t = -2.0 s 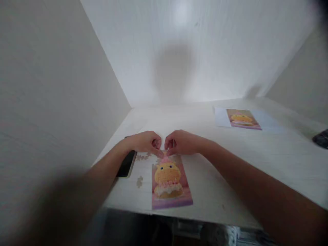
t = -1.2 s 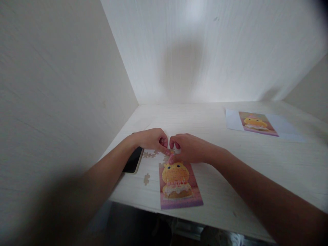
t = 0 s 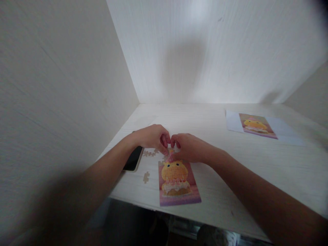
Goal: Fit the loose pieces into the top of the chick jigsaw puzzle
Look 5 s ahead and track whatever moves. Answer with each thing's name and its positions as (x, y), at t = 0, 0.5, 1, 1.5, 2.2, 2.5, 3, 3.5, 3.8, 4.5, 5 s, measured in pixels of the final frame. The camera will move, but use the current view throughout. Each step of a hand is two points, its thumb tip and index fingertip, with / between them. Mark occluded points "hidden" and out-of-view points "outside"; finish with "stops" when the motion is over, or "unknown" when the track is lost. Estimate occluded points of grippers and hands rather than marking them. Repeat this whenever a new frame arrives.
beige edge puzzle piece: hidden hidden hidden (156, 151) (158, 150) (159, 150) (162, 149) stops
left hand: (169, 156)/(169, 147) (170, 156)/(167, 150) (167, 155)/(164, 140) (158, 153)/(161, 144) (160, 153)/(162, 151) (165, 149)/(165, 148) (164, 150)/(163, 149) (164, 149)/(160, 145) (161, 151)/(160, 148) (169, 138)/(170, 137) (173, 141)/(174, 140)
right hand: (169, 162)/(173, 148) (170, 162)/(173, 148) (169, 162)/(173, 148) (170, 160)/(174, 149) (171, 160)/(175, 149) (171, 161)/(175, 148) (171, 161)/(175, 148) (171, 161)/(175, 148) (171, 160)/(175, 148) (187, 144)/(184, 138) (188, 143)/(185, 142)

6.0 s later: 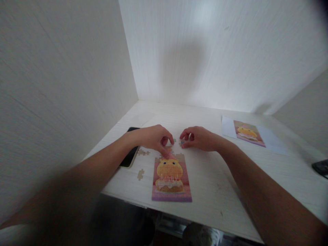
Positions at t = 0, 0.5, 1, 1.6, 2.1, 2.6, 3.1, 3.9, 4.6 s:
blue and beige puzzle piece: (182, 143) (175, 145) (174, 145) (174, 148) (176, 149) (175, 149) (174, 149) (175, 150) (175, 153)
right hand: (183, 146)/(182, 141) (179, 149)/(176, 145) (180, 151)/(175, 146) (179, 150)/(174, 146) (182, 149)/(181, 148) (181, 148)/(179, 146) (179, 147)/(177, 145) (179, 149)/(176, 145) (180, 156)/(178, 149)

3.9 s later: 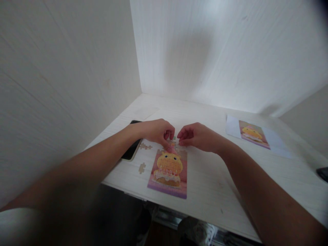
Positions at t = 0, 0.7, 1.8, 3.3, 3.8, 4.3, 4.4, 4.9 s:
left hand: (172, 151)/(170, 141) (171, 152)/(170, 141) (171, 152)/(171, 140) (170, 152)/(172, 141) (172, 138)/(173, 133) (172, 138)/(173, 138) (172, 139)/(173, 137) (150, 139)/(156, 135)
right hand: (182, 145)/(179, 141) (182, 152)/(180, 145) (180, 149)/(187, 143) (183, 151)/(190, 143) (179, 135)/(179, 135) (177, 140)/(176, 137) (177, 141)/(176, 137) (177, 141)/(172, 138)

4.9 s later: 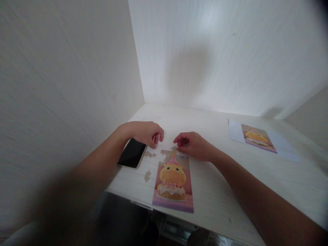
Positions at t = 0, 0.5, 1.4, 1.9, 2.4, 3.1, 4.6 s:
gray-beige puzzle piece: (175, 148) (172, 147) (178, 140) (179, 141) (180, 141) (180, 141) (182, 135)
beige puzzle piece: (153, 155) (153, 154) (173, 140) (175, 141) (164, 144) stops
beige puzzle piece: (148, 154) (148, 154) (148, 154) (148, 154) (148, 154) hidden (178, 136)
left hand: (155, 147)/(160, 143) (152, 154)/(160, 150) (174, 144)/(176, 141) (174, 143)/(176, 141) (149, 156)/(156, 146) (143, 158)/(155, 149) (181, 134)/(179, 134)
right hand: (180, 148)/(176, 145) (177, 149)/(171, 145) (180, 144)/(178, 138) (182, 144)/(180, 141) (182, 144)/(180, 142) (182, 144)/(180, 141) (183, 137)/(182, 138)

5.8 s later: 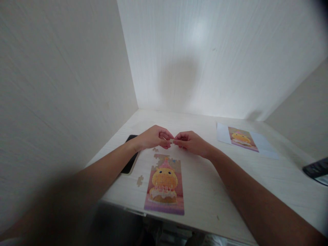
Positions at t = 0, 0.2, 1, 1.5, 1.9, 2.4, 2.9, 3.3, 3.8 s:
gray-beige puzzle piece: (173, 141) (173, 139) (173, 140) (174, 142) (175, 143) (179, 150) (180, 161) (178, 159) (177, 159)
beige puzzle piece: (170, 141) (170, 140) (167, 137) (155, 150) (155, 150) (155, 150) (155, 150) (155, 150) hidden
beige puzzle piece: (140, 180) (140, 180) (140, 180) (140, 180) (144, 178) (150, 175) (156, 172) (161, 167) (166, 159)
left hand: (172, 146)/(175, 140) (173, 143)/(174, 140) (168, 139)/(169, 138) (151, 153)/(145, 149) (138, 184)/(140, 189) (133, 192)/(142, 185) (159, 182)/(158, 171) (162, 171)/(160, 166) (166, 160)/(170, 159)
right hand: (175, 142)/(175, 145) (176, 142)/(174, 144) (174, 141)/(174, 142) (176, 142)/(175, 144) (176, 144)/(175, 144) (180, 150)/(178, 149) (182, 162)/(178, 159) (182, 161)/(178, 158) (176, 152)/(174, 151)

